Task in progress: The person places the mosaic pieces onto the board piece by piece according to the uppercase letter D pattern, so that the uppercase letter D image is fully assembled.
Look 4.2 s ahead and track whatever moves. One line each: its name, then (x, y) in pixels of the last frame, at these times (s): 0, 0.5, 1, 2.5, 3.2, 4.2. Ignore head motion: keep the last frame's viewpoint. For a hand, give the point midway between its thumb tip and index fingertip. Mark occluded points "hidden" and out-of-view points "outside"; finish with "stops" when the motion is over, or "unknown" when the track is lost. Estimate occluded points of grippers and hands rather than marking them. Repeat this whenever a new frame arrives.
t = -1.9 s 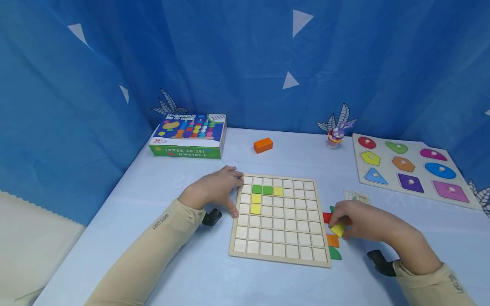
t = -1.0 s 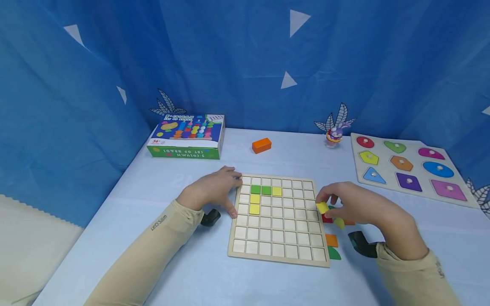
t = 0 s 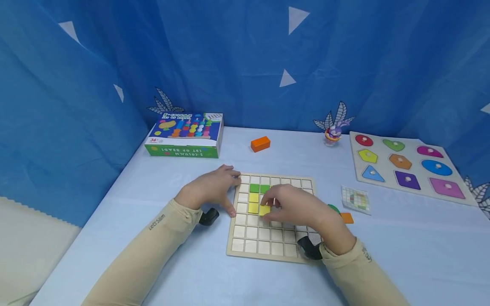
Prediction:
yellow square tile: (264, 210) (252, 220) stops
right hand: (262, 217) (251, 226) (251, 226) (304, 196) (333, 208) (333, 215)

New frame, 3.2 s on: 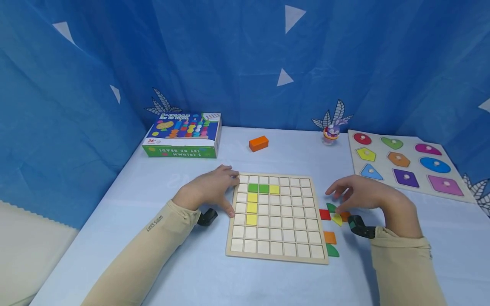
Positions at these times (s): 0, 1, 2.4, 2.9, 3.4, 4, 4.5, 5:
orange square tile: (330, 238) (330, 238) (329, 238) (330, 237) (312, 221) (264, 226) (252, 232) (252, 231)
right hand: (331, 207) (332, 214) (332, 243) (333, 241) (311, 222) (263, 225) (251, 233) (251, 236)

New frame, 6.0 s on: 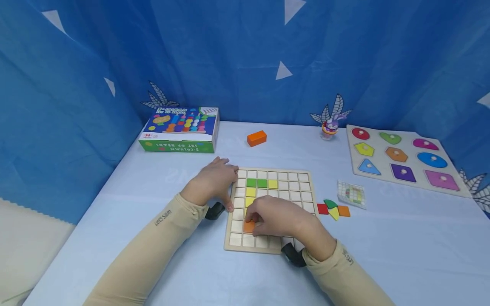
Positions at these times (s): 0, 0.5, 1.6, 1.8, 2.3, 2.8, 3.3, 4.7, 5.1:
orange square tile: (344, 211) (344, 211) (344, 211) (344, 211) (344, 212) (345, 211) (334, 207) (263, 227) (263, 227)
right hand: (249, 232) (256, 228) (342, 216) (346, 216) (344, 216) (345, 216) (334, 214) (262, 232) (262, 233)

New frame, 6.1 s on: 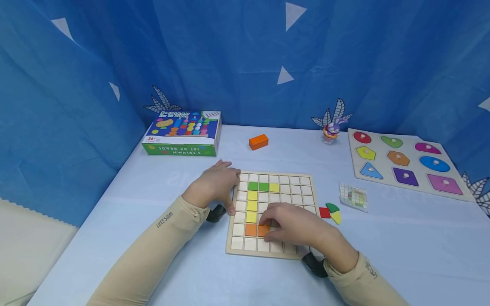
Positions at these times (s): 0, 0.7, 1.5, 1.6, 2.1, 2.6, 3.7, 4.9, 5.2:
yellow quarter-circle tile: (336, 217) (336, 217) (336, 217) (336, 217) (336, 217) (333, 216) (283, 227) (275, 231) (275, 231)
right hand: (262, 236) (292, 218) (338, 222) (337, 222) (337, 223) (334, 221) (281, 233) (273, 237) (274, 236)

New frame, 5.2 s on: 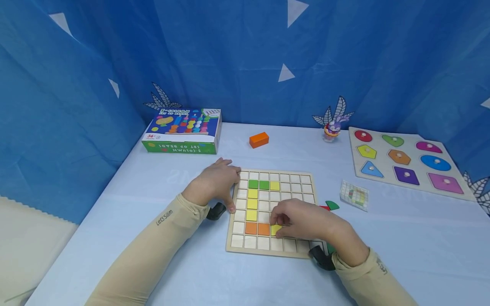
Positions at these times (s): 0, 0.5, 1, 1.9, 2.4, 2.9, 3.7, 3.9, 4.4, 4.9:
green quarter-circle tile: (332, 205) (332, 205) (332, 205) (332, 205) (332, 204) (319, 194) (291, 196) (290, 196) (288, 197) (286, 197)
right hand: (274, 234) (274, 233) (305, 208) (331, 211) (331, 210) (317, 198) (289, 199) (287, 199) stops

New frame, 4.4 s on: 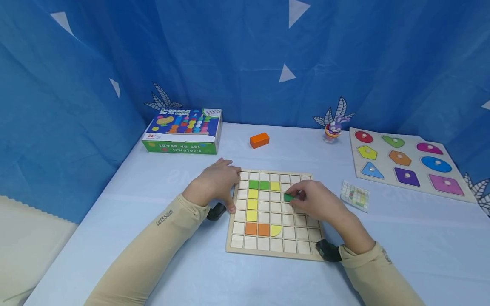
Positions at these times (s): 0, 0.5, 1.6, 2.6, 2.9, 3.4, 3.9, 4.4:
red square tile: (326, 211) (326, 211) (326, 211) (327, 210) (325, 207) (303, 209) (289, 208) (287, 208)
right hand: (288, 201) (288, 203) (327, 217) (329, 216) (325, 213) (303, 214) (290, 214) (288, 212)

